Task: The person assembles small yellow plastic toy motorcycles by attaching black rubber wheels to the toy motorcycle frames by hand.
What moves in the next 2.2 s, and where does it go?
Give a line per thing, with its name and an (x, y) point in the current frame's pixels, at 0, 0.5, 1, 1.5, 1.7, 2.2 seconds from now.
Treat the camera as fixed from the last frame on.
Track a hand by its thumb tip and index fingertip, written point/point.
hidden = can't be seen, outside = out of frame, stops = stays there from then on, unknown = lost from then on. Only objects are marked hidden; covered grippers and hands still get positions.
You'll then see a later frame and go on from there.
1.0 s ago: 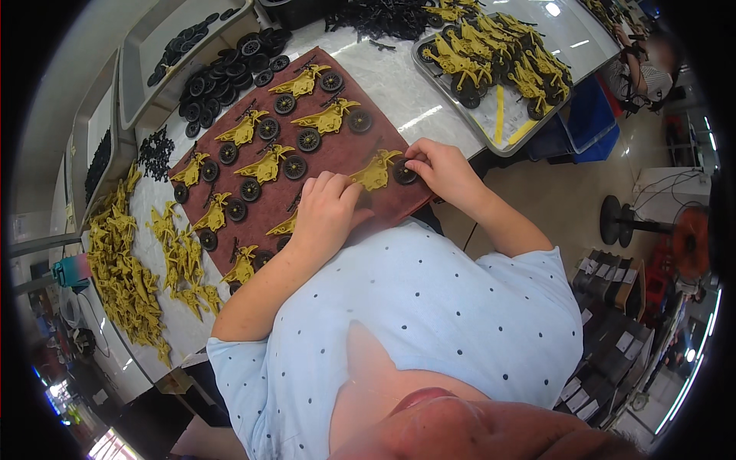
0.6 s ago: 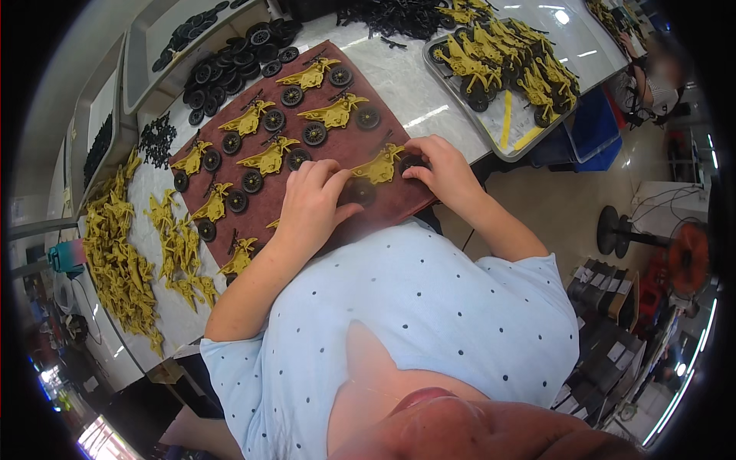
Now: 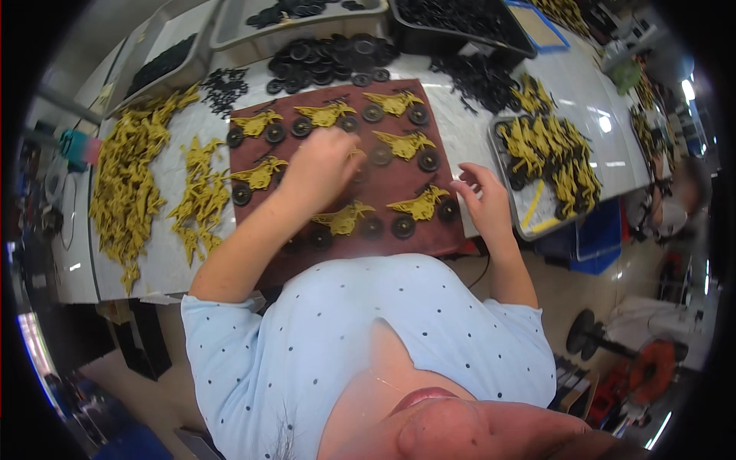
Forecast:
handful of small black plastic pins: hidden (220, 79) (220, 76) (199, 86) (195, 90) (317, 175)
left hand: (354, 160)/(352, 141) (254, 86)/(233, 70) (233, 78)/(228, 74) (192, 81)/(199, 79) (189, 83)/(195, 77) (318, 141)/(331, 158)
right hand: (456, 185)/(464, 167) (491, 157)/(489, 151) (489, 156)/(485, 154) (488, 153)/(483, 151) (489, 154)/(484, 152) (417, 170)/(408, 152)

